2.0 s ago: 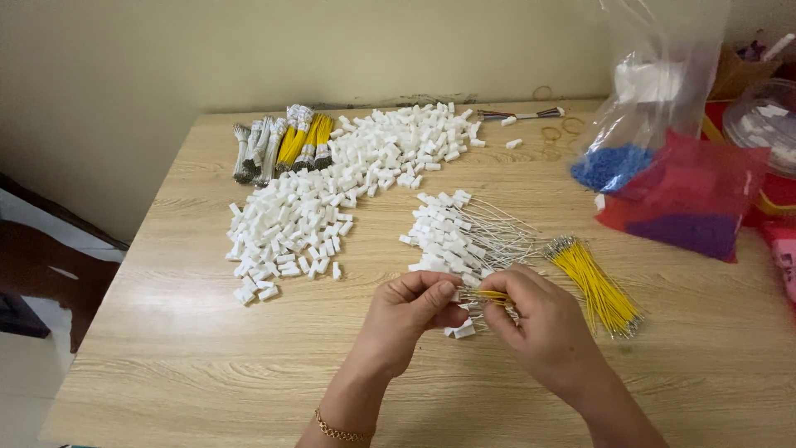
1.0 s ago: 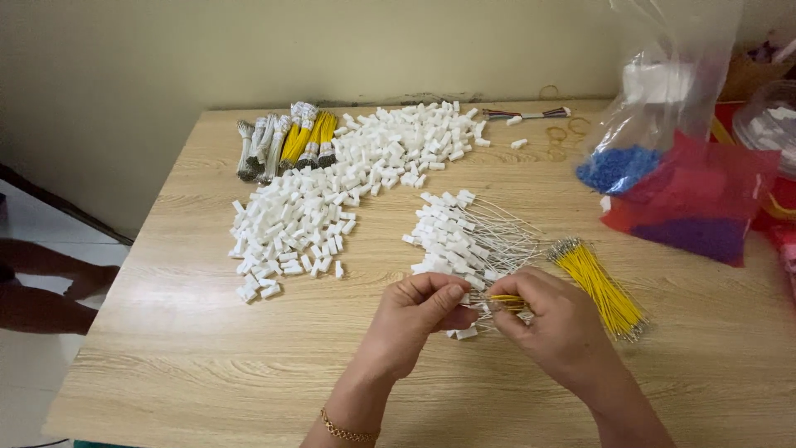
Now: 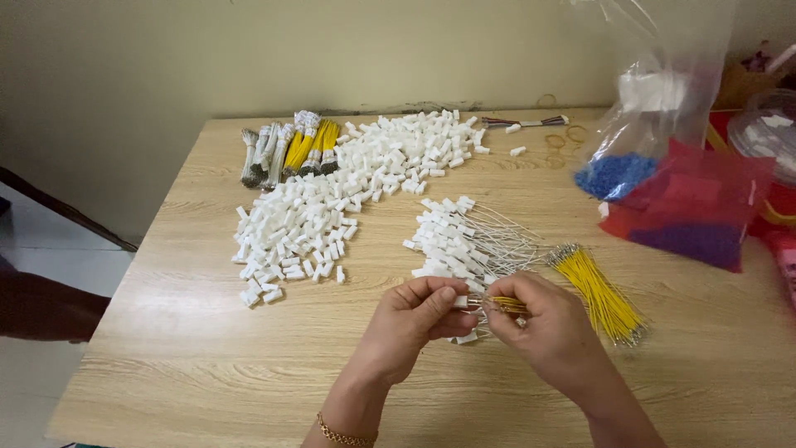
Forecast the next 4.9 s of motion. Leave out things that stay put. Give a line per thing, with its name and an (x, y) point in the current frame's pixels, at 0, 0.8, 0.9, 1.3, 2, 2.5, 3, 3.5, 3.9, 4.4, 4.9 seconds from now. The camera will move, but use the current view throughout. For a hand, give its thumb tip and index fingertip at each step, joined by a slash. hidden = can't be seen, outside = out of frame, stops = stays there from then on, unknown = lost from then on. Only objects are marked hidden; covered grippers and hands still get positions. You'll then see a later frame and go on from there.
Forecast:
small bunch of yellow wires: (507, 304) (539, 289) (543, 287) (557, 280) (576, 293) (564, 293) (570, 297) (550, 297) (515, 300) (496, 306) (492, 307)
white connector with wire: (460, 301) (455, 318) (443, 331) (433, 358) hidden hidden hidden (433, 366) stops
white connector with wire: hidden hidden hidden hidden hidden hidden hidden (477, 272) (461, 294) (465, 300) (459, 302)
left hand: (448, 291)/(463, 289) (446, 310)/(459, 310) (436, 324)/(447, 323) (437, 341)/(439, 331) (497, 290)/(506, 288) (501, 299)/(503, 296) (497, 284)/(498, 282) (472, 274)/(478, 265) (447, 277)/(461, 296) (450, 278)/(458, 300) (443, 281)/(456, 306)
right hand: (490, 311)/(495, 296) (480, 308)/(483, 314) (514, 285)/(507, 291) (541, 287)/(536, 275) (550, 292)/(547, 282) (539, 295)/(536, 286) (549, 298)/(546, 289) (529, 297)/(526, 286) (496, 307)/(499, 296) (487, 314)/(485, 300) (481, 318)/(486, 305)

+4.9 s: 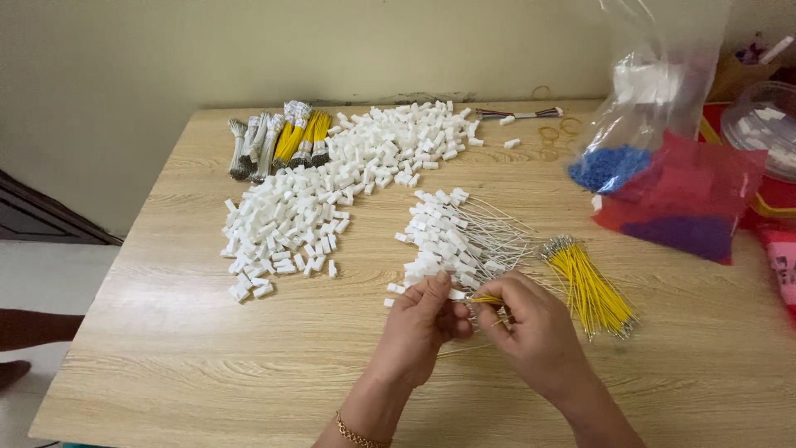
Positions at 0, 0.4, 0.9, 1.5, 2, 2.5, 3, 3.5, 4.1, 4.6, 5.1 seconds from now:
small bunch of yellow wires: (489, 300) (494, 303) (501, 300) (503, 291) (505, 285) (502, 294) (489, 299) (488, 300) (546, 292) (590, 286) (575, 287)
pile of white wired connectors: (455, 244) (455, 244) (455, 244) (447, 223) stops
white connector with wire: (456, 295) (455, 302) (439, 324) (422, 348) stops
white connector with wire: hidden hidden hidden (458, 306) (444, 289) (449, 294) (449, 297) (454, 299) hidden hidden hidden
left hand: (440, 273)/(453, 298) (441, 285)/(451, 302) (433, 356)/(426, 347) (444, 354)/(432, 331) (446, 293)/(443, 287) (446, 297)/(456, 286) (443, 299)/(452, 290) (443, 296)/(453, 291) (435, 315)/(436, 308) (485, 234)/(485, 230) (488, 234)/(492, 224)
right hand: (478, 310)/(483, 297) (480, 305)/(483, 300) (489, 290)/(486, 284) (447, 265)/(454, 263) (491, 291)/(487, 289) (477, 299)/(475, 295) (473, 309)/(476, 296) (474, 306)/(477, 300) (531, 279)/(516, 273) (567, 285)/(561, 277) (546, 285)/(541, 272)

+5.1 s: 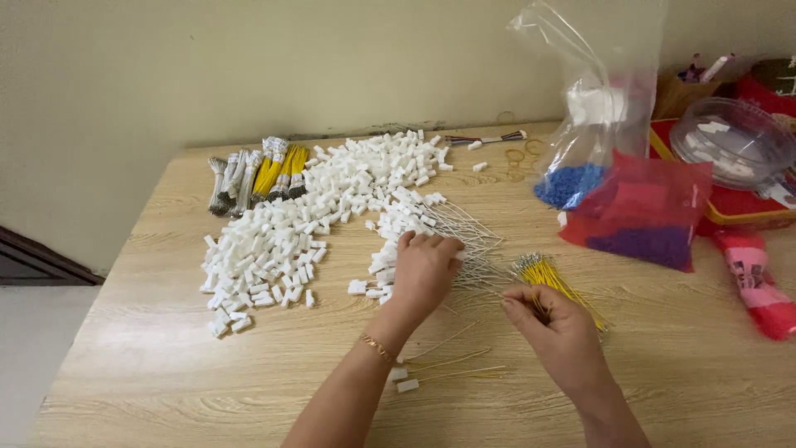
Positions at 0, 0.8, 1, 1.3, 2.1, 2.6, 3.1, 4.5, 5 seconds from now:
small bunch of yellow wires: (537, 307) (445, 323) (444, 324) (451, 324) (448, 329) (448, 334) (438, 351) (468, 323) (441, 325)
white connector with wire: hidden (394, 328) (401, 331) (409, 326) (408, 329) (409, 337) (403, 354) (393, 357) (393, 357)
white connector with wire: hidden hidden hidden hidden hidden hidden hidden (388, 299) (397, 324)
left hand: (454, 259)/(458, 249) (400, 337)/(405, 317) (408, 341)/(413, 322) (416, 334)/(423, 317) (411, 335)/(420, 320) (415, 342)/(425, 328) (408, 360)/(416, 347) (393, 304)/(386, 294) (393, 330)/(394, 321)
right hand: (510, 307)/(505, 294) (428, 334)/(430, 317) (428, 338)/(429, 320) (436, 333)/(434, 319) (436, 336)/(439, 322) (431, 340)/(437, 334) (425, 353)/(427, 354) (446, 330)/(442, 320) (426, 332)/(433, 320)

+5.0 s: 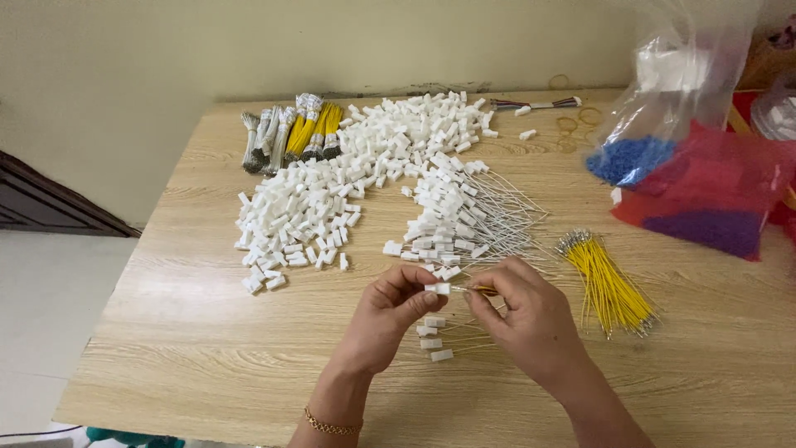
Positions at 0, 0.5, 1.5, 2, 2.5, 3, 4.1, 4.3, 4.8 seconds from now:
small bunch of yellow wires: (485, 291) (486, 295) (473, 309) (492, 301) (512, 293) hidden hidden hidden hidden
white connector with wire: (438, 289) (445, 294) (442, 308) (438, 312) (434, 317) (434, 317) hidden hidden hidden
white connector with wire: hidden hidden hidden hidden (439, 272) (438, 288) (442, 296) (441, 300) hidden
left hand: (433, 294)/(435, 285) (438, 296)/(441, 288) (437, 308)/(441, 300) (452, 289)/(441, 269) (443, 276)/(436, 269) (437, 291)/(441, 280) (439, 297)/(446, 288) (439, 301)/(447, 291) (439, 306)/(435, 299)
right hand: (470, 297)/(477, 286) (470, 302)/(476, 295) (461, 310)/(465, 310) (495, 281)/(497, 280) (487, 296)/(482, 284) (474, 297)/(475, 288) (465, 304)/(474, 301) (462, 304)/(471, 301) (512, 278)/(506, 266)

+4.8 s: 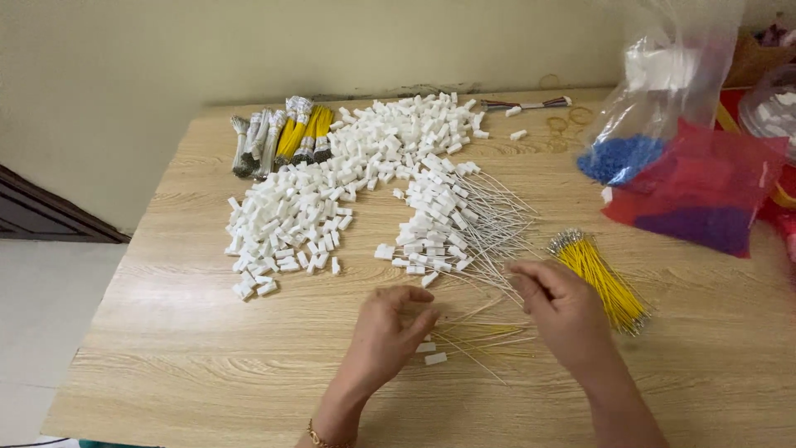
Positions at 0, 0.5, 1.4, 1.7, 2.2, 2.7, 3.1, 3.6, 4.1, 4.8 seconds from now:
thick bunch of yellow wires: hidden hidden hidden hidden hidden hidden hidden hidden (654, 219) (574, 266)
white connector with wire: hidden hidden (442, 292) (440, 296) (443, 301) (444, 304) (434, 321) (432, 322) hidden hidden
left hand: (438, 311)/(434, 304) (458, 259)/(471, 251) (442, 296)/(441, 284) (439, 301)/(441, 287) (443, 307)/(446, 292) (448, 308)/(450, 297) (439, 328)/(438, 313) (433, 333)/(434, 319) (468, 277)/(464, 265) (457, 256)/(462, 251)
right hand: (511, 283)/(505, 270) (516, 291)/(514, 280) (478, 300)/(481, 290) (471, 307)/(475, 300) (473, 304)/(479, 298) (462, 305)/(467, 301) (552, 263)/(566, 246) (586, 251)/(598, 249) (649, 230)/(653, 225) (554, 270)/(548, 261)

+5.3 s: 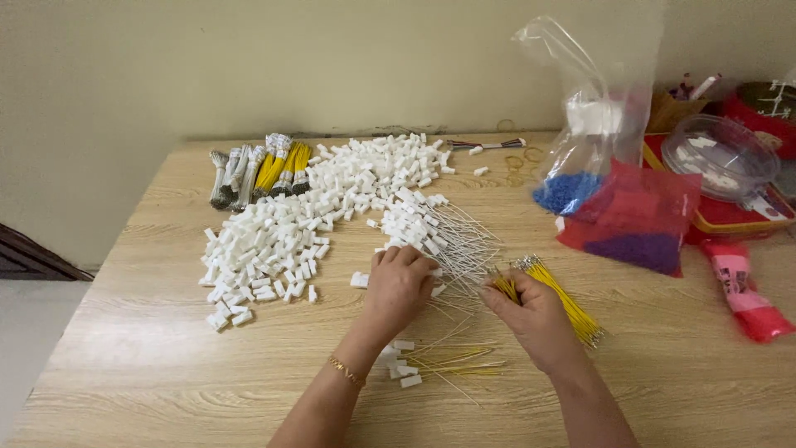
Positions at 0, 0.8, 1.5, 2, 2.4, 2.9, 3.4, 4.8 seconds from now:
thick bunch of yellow wires: (505, 287) (465, 309) (455, 319) (451, 317) (497, 295) (552, 268) (487, 286) (463, 308)
white connector with wire: hidden (424, 314) (423, 318) (423, 319) (402, 326) (399, 344) hidden hidden
left hand: (431, 279)/(434, 269) (409, 305)/(431, 308) (410, 304)/(426, 306) (411, 307)/(426, 309) (398, 316)/(401, 318) (396, 334)/(393, 332) (444, 293)/(423, 283) (424, 312)/(431, 307)
right hand: (486, 293)/(482, 289) (451, 316)/(454, 303) (444, 329)/(443, 316) (440, 325)/(444, 314) (480, 286)/(469, 291) (535, 269)/(533, 274) (474, 295)/(467, 298) (442, 316)/(437, 312)

